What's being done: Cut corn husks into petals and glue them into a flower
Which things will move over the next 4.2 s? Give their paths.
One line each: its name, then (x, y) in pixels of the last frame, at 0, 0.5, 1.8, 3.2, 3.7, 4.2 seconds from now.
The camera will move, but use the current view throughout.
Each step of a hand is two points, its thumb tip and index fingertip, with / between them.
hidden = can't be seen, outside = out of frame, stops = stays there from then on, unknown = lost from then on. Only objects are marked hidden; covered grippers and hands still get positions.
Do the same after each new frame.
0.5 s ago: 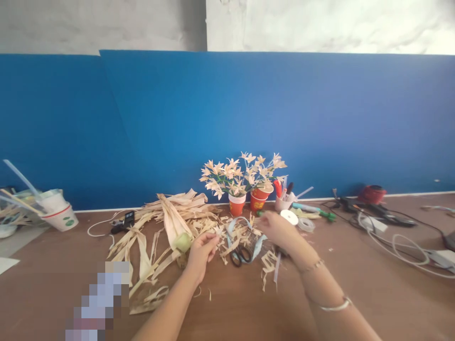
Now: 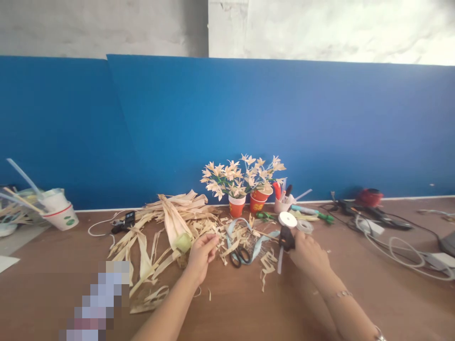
black hot glue gun: (288, 241) (246, 237) (231, 252) stops
right hand: (297, 247)/(296, 241) (242, 243)/(242, 243) (234, 257)/(234, 254) (236, 255)/(237, 255) stops

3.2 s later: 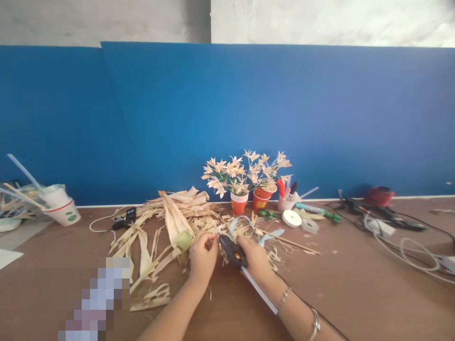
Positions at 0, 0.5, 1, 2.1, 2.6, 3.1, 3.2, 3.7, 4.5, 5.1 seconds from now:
black hot glue gun: (233, 252) (234, 252) (234, 252) (234, 252) (237, 249) (263, 243) (280, 240) (294, 250) stops
small corn husk flower: (217, 236) (217, 236) (217, 236) (218, 236) (218, 232) (214, 229) (211, 228) (204, 227) (207, 226) (211, 229)
left hand: (215, 237)/(218, 241) (215, 237)/(218, 241) (215, 237)/(218, 241) (215, 237)/(218, 242) (216, 236)/(218, 239) (215, 234)/(215, 236) (212, 232)/(211, 233) (204, 229)/(203, 229) (206, 229)/(206, 231) (211, 231)/(211, 232)
right hand: (238, 255)/(239, 254) (238, 256)/(239, 254) (239, 256)/(239, 255) (239, 256)/(239, 255) (240, 253)/(240, 251) (272, 254)/(266, 243) (288, 253)/(281, 238) (271, 239)/(267, 242) (219, 226)/(217, 229) (217, 229)/(217, 231)

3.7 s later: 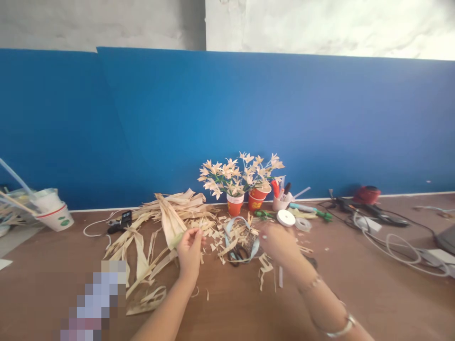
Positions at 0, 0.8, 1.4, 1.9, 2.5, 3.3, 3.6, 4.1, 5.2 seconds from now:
small corn husk flower: (201, 228) (204, 227) (208, 231) (209, 230) (209, 229) (212, 231) (211, 233) stops
left hand: (201, 230)/(200, 231) (203, 230)/(203, 232) (208, 233)/(208, 233) (209, 233)/(209, 234) (210, 232)/(209, 234) (211, 234)/(209, 235) (212, 236)/(211, 236) (210, 235)/(210, 237) (206, 237)/(209, 239)
right hand: (266, 238)/(263, 241) (215, 228)/(214, 230) (214, 230)/(214, 232) (214, 229)/(215, 232) (215, 229)/(215, 232) (216, 226)/(218, 233) (214, 229)/(216, 235) (215, 230)/(216, 232) (214, 229)/(216, 237)

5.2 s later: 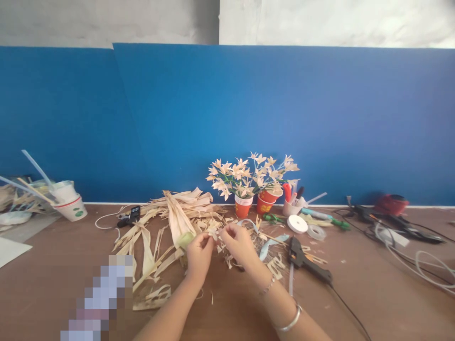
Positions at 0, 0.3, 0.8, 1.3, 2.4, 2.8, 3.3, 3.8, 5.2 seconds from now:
small corn husk flower: (215, 235) (214, 236) (216, 237) (218, 237) (226, 247) stops
left hand: (212, 238)/(215, 241) (214, 238)/(216, 241) (215, 239)/(218, 241) (222, 239)/(221, 242) (227, 252)/(229, 256) (226, 256)/(231, 261) (226, 256)/(229, 262) (228, 255)/(229, 261) (231, 249)/(225, 251)
right hand: (221, 231)/(222, 239) (216, 239)/(218, 243) (219, 233)/(221, 237) (221, 234)/(224, 237) (234, 248)/(226, 250) (237, 252)/(230, 253) (235, 255)/(231, 256) (228, 246)/(225, 245) (231, 244)/(229, 246)

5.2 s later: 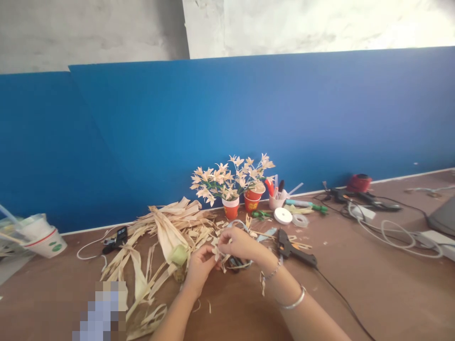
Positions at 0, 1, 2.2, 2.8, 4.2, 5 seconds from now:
black hot glue gun: (289, 249) (289, 249) (285, 245) (259, 233) (235, 258) (236, 259)
small corn husk flower: (218, 252) (220, 253) (216, 242) stops
left hand: (222, 254)/(218, 256) (225, 257)/(220, 254) (216, 246)/(213, 250) stops
right hand: (222, 249)/(220, 251) (222, 251)/(222, 253) (297, 250)/(290, 240) (252, 237)/(253, 237) (233, 262)/(232, 267) (233, 262)/(233, 267)

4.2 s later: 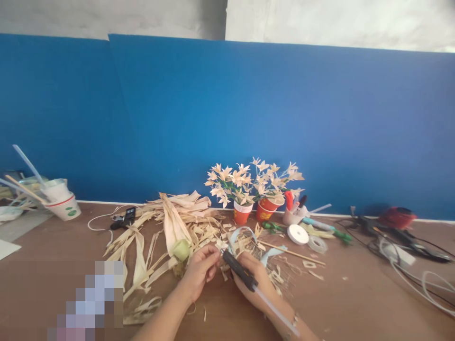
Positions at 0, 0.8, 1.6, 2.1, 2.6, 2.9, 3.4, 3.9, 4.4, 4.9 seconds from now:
black hot glue gun: (240, 271) (241, 272) (242, 272) (242, 273) (242, 272) (245, 264) (293, 256) (302, 266) stops
small corn husk flower: (222, 247) (222, 247) (222, 247) (222, 248) (222, 247) (223, 250) (207, 238) (199, 231) (199, 232) (210, 236)
left hand: (221, 252)/(217, 257) (221, 253)/(217, 257) (221, 253)/(217, 256) (221, 253)/(217, 257) (221, 253)/(217, 256) (223, 260)/(218, 261) (208, 242)/(205, 248) (202, 237)/(200, 240) (202, 237)/(201, 242) (210, 241)/(209, 245)
right hand: (236, 272)/(234, 277) (236, 272)/(235, 278) (236, 273)/(235, 279) (237, 273)/(237, 280) (236, 272)/(237, 279) (238, 265)/(241, 271) (298, 272)/(291, 256) (277, 255)/(273, 254) (217, 237)/(215, 239) (221, 239)/(218, 241)

